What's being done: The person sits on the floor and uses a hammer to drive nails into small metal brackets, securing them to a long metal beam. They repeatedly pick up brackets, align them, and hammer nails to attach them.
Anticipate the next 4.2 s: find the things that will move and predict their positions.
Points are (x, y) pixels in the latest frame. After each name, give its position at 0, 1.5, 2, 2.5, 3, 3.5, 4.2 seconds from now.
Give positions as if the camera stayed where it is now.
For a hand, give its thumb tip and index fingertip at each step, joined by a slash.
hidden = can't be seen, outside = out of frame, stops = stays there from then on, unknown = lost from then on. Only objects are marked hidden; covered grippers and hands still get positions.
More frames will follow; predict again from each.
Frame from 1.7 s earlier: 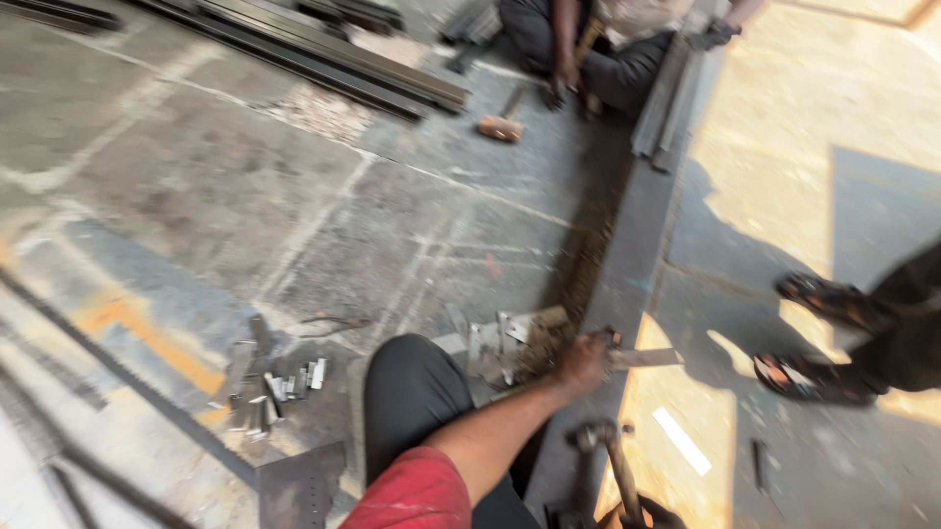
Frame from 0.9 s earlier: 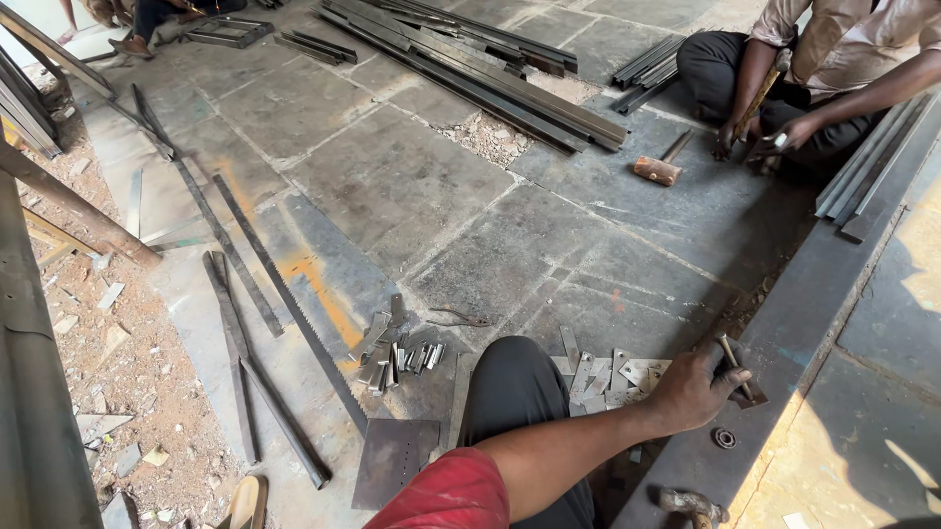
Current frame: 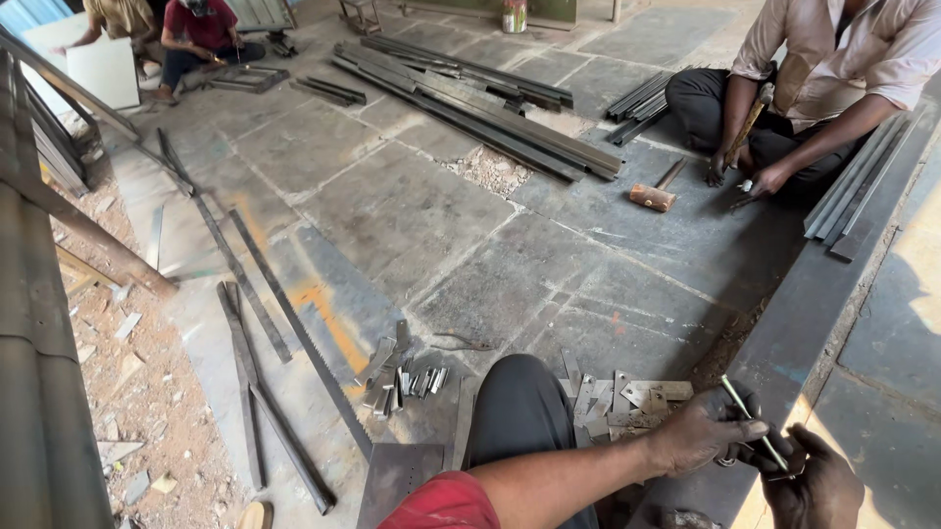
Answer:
long steel nail: (754, 422) (774, 431) (759, 411) (770, 443) (635, 406) (644, 407) (658, 408)
flat metal bracket strip: (762, 458) (932, 454) outside (844, 436) (645, 390) hidden hidden
flat metal bracket strip: outside outside outside outside outside outside (807, 462)
left hand: (756, 433)/(744, 430) (781, 438)/(769, 445) (767, 404)/(775, 401) (804, 477)/(798, 469) (652, 404)/(636, 416) (674, 437)/(651, 444) (675, 424)/(662, 415)
right hand: (793, 426)/(820, 408) (866, 439)/outside outside (899, 444)/(836, 422) outside outside (845, 496)/(843, 486)

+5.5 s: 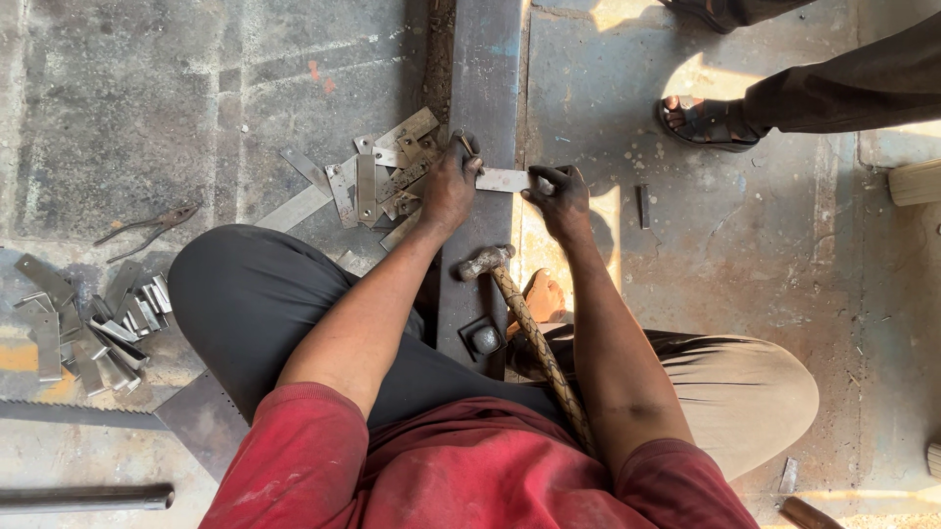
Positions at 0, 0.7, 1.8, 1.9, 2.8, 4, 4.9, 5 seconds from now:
wooden-handled ball-peen hammer: (526, 326) (526, 326) (785, 203) (588, 179) (598, 172) (614, 204) (520, 189) (527, 186)
long steel nail: (469, 150) (479, 156) (489, 165) (494, 160) (484, 164) (467, 145) stops
flat metal bracket strip: (503, 179) (511, 183) (515, 188) (518, 182) (509, 183) (435, 138) (451, 151) (451, 155)
left hand: (478, 159)/(471, 139) (479, 171)/(481, 136) (484, 160)/(488, 163) (482, 158)/(482, 176) (484, 166)/(491, 157) (478, 152)/(468, 136) (464, 150)/(465, 117) (463, 148)/(460, 116)
right hand: (520, 196)/(530, 172) (523, 195)/(565, 154) (663, 252)/(714, 205) (596, 239)/(624, 192) (602, 239)/(617, 201) (583, 262)/(590, 274) (530, 248)/(544, 209) (533, 242)/(550, 205)

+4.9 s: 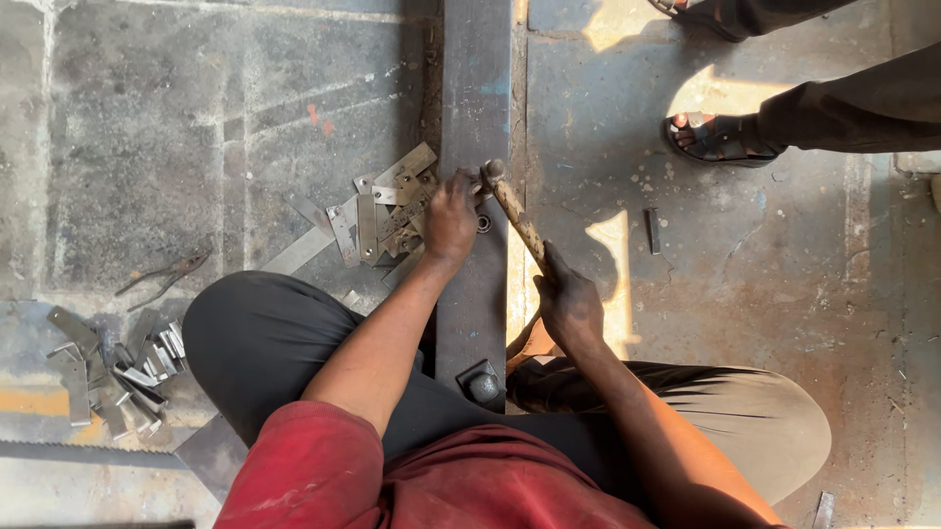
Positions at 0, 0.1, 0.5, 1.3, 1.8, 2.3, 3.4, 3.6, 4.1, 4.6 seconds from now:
wooden-handled ball-peen hammer: (522, 228) (528, 225) (529, 223) (525, 232) (535, 215) (559, 258) (533, 365) stops
long steel nail: (475, 182) (475, 183) (476, 180) (472, 189) (474, 167) (455, 153) (635, 124) (636, 124) (649, 133) (548, 100)
flat metal bracket strip: (453, 195) (453, 199) (451, 203) (447, 206) (448, 189) (446, 223) stops
left hand: (469, 189)/(467, 160) (468, 187)/(461, 159) (467, 191)/(473, 160) (468, 195)/(469, 163) (479, 181)/(469, 160) (452, 144)/(457, 145) (667, 134)/(650, 104) (674, 136)/(664, 103) (585, 160)/(601, 151) (564, 156)/(569, 170)
right hand: (537, 283)/(549, 244) (539, 277)/(555, 240) (539, 271)/(552, 230) (535, 272)/(549, 234) (543, 269)/(563, 231) (554, 288)/(562, 268) (684, 196)/(694, 186) (706, 143)/(723, 123) (719, 112)/(745, 85) (848, 179)/(830, 155)

